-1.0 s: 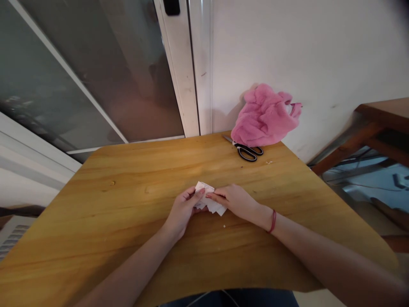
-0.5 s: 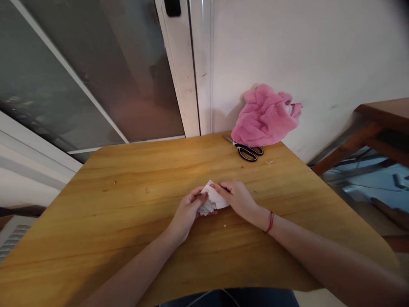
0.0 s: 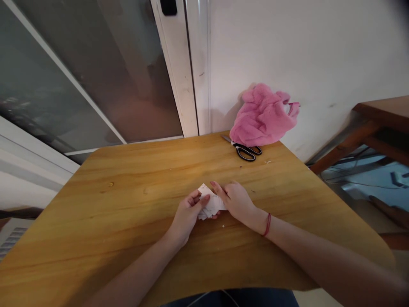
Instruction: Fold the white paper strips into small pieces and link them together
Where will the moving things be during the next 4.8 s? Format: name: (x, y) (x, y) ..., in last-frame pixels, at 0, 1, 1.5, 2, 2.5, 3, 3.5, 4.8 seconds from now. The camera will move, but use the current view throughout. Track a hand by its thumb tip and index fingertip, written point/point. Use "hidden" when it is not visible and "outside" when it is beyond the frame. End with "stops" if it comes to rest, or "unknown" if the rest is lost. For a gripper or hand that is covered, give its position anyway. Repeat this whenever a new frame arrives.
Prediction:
bunch of white paper strips: (210, 203) (186, 185) (198, 193) (205, 196) (202, 189) (203, 191) (204, 191) (205, 193)
single white paper strip: hidden (220, 198) (214, 196) (210, 190) hidden hidden hidden hidden
left hand: (211, 195)/(213, 192) (187, 180)/(189, 178) (200, 187)/(200, 182) (208, 194)/(210, 179) (204, 191)/(200, 183) (204, 194)/(205, 188) (204, 194)/(205, 190) (199, 199)/(199, 194)
right hand: (211, 184)/(224, 203) (218, 203)/(219, 191) (211, 194)/(215, 190) (206, 194)/(209, 184) (208, 193)/(205, 185) (210, 190)/(207, 189) (210, 192)/(208, 187) (210, 193)/(209, 196)

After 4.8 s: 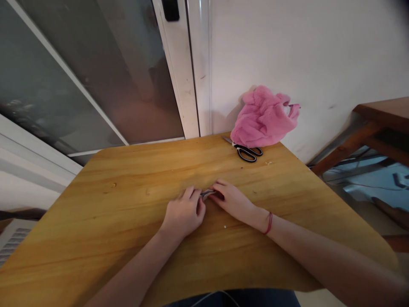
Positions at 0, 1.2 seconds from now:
left hand: (200, 200)/(201, 195) (199, 190)/(202, 184)

